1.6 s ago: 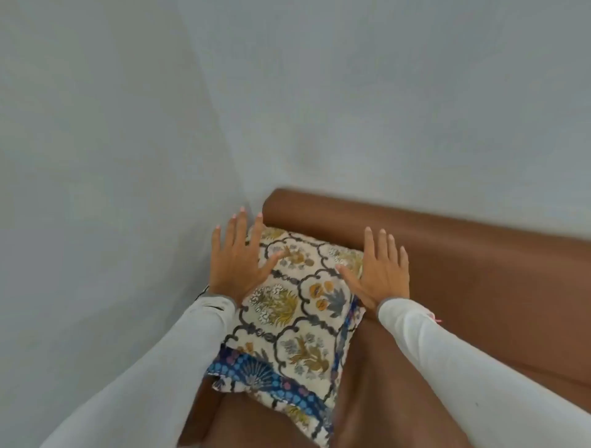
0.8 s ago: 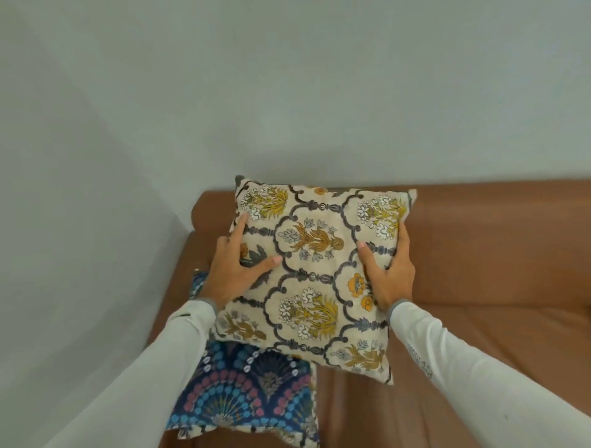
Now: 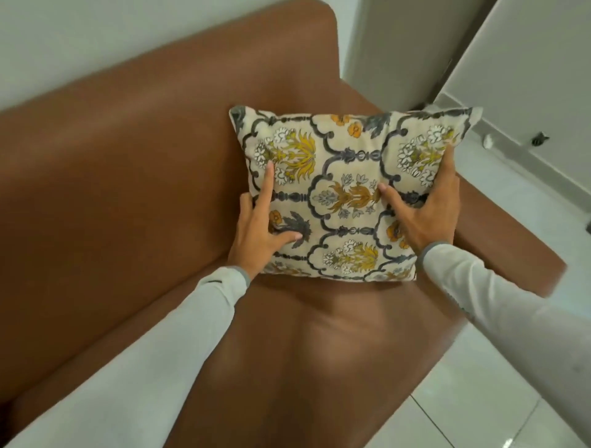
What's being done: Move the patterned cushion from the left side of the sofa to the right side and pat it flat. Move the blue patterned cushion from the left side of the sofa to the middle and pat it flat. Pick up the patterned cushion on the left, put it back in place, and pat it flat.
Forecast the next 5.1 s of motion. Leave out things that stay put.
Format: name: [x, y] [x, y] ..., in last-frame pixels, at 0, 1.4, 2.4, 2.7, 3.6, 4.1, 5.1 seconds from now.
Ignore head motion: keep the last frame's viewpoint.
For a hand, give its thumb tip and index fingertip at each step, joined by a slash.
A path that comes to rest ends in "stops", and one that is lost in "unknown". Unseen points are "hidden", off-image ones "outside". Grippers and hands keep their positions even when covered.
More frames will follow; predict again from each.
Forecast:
blue fan-patterned cushion: outside outside outside outside [69, 356] [56, 360] outside
left hand: [301, 235]/[266, 164] [241, 225]/[204, 165] outside outside [76, 429]/outside [44, 377]/outside outside
right hand: [381, 182]/[448, 143] [297, 188]/[319, 120] outside outside [136, 356]/[136, 269] [88, 338]/[77, 268] outside

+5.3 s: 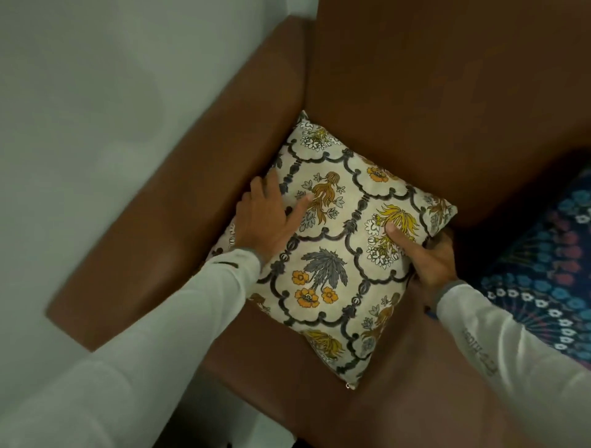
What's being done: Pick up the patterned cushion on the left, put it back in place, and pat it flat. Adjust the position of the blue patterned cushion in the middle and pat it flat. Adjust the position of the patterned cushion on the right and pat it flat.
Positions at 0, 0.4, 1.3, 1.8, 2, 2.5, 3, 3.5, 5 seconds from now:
blue fan-patterned cushion: [554, 282] [554, 282] [554, 282] [554, 282] [554, 282] outside outside outside outside
cream floral cushion: [331, 242] [359, 251] [289, 169] stops
left hand: [313, 193]/[271, 174] [320, 232]/[287, 216] [267, 176]/[171, 158] [310, 215]/[276, 108] [322, 220]/[308, 112] outside/[584, 192] outside outside outside
right hand: [384, 229]/[409, 220] [427, 236]/[454, 198] [354, 135]/[393, 66] [334, 203]/[327, 88] [378, 200]/[404, 84] outside outside outside outside

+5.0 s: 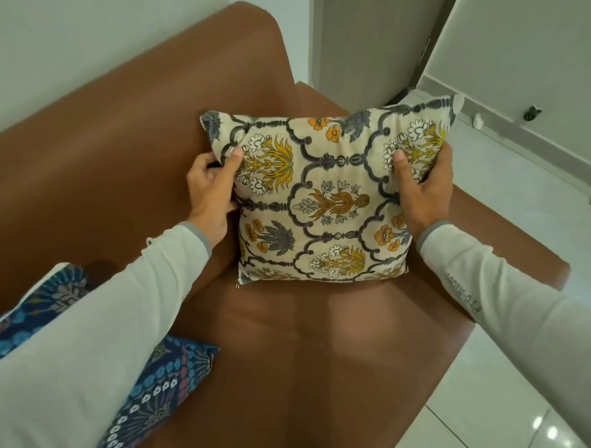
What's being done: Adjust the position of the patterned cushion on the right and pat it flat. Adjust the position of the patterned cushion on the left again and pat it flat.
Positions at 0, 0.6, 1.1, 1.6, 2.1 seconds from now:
cream floral cushion: [328, 196] [334, 197] [313, 221] [313, 221] hidden
left hand: [242, 152]/[230, 156] [313, 179]/[286, 122] [194, 224]/[134, 156] outside unknown
right hand: [400, 156]/[422, 145] [354, 187]/[380, 127] [250, 196]/[272, 109] outside outside

